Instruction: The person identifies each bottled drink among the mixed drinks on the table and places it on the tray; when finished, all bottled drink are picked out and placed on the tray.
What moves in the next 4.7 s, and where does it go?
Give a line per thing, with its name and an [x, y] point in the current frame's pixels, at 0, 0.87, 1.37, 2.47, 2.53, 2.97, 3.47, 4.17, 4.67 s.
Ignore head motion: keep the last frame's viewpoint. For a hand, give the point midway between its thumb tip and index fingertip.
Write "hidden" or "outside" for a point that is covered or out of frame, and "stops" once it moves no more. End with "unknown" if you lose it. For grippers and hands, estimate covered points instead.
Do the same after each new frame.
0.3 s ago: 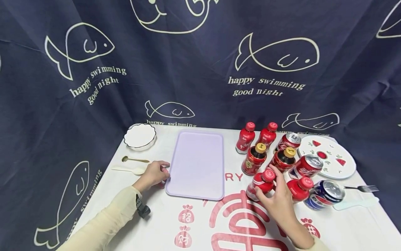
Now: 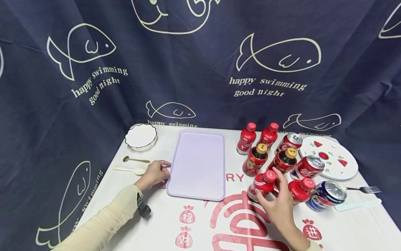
red bottle with red cap: [263, 185] [228, 165] [196, 142] [189, 133] stops
right hand: [269, 180] [232, 161] [198, 137] [201, 132] [204, 135] [231, 177] [283, 184] [310, 192] [305, 192]

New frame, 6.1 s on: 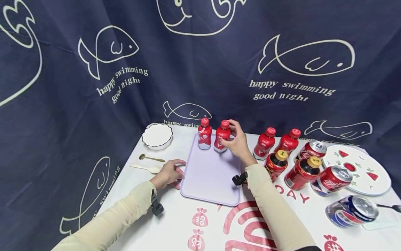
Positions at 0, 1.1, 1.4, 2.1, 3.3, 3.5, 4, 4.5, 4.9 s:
dark drink bottle with yellow cap: [276, 165] [276, 165] [276, 165] [274, 167] [225, 153] [213, 150] [205, 148] [204, 150] [203, 151]
right hand: [228, 131] [237, 137] [257, 157] [285, 163] [232, 147] [220, 143] [210, 142] [209, 145] [208, 146]

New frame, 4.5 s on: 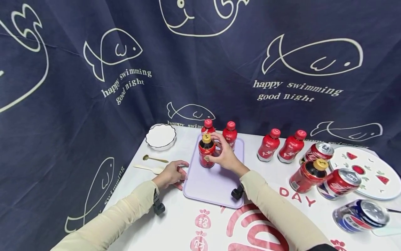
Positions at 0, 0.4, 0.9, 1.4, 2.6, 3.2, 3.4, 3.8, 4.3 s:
dark drink bottle with yellow cap: [308, 176] [308, 176] [308, 176] [308, 176] [309, 176] [259, 159] [243, 157] [229, 156] [228, 157]
right hand: [212, 146] [211, 147] [232, 151] [288, 165] [319, 166] [266, 150] [250, 148] [234, 148] [234, 150]

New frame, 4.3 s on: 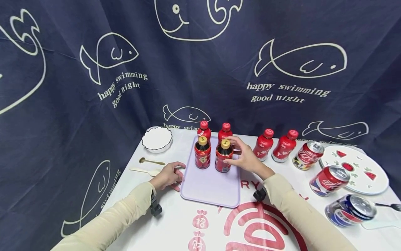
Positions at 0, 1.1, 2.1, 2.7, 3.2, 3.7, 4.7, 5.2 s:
red bottle with red cap: [263, 145] [263, 143] [258, 159] [235, 175] [206, 171] [199, 170] stops
right hand: [230, 150] [267, 139] [264, 152] [240, 170] [209, 166] [201, 165] [212, 162] [269, 144]

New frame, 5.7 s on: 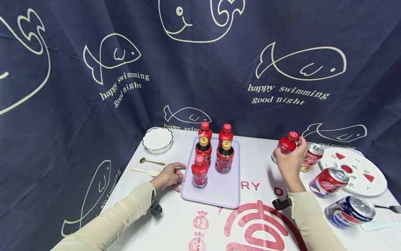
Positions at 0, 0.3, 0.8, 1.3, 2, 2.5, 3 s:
red bottle with red cap: [286, 145] [286, 145] [286, 145] [271, 154] [233, 175] [224, 175] [224, 175]
right hand: [295, 143] [294, 141] [293, 140] [277, 148] [234, 172] [225, 172] [225, 171]

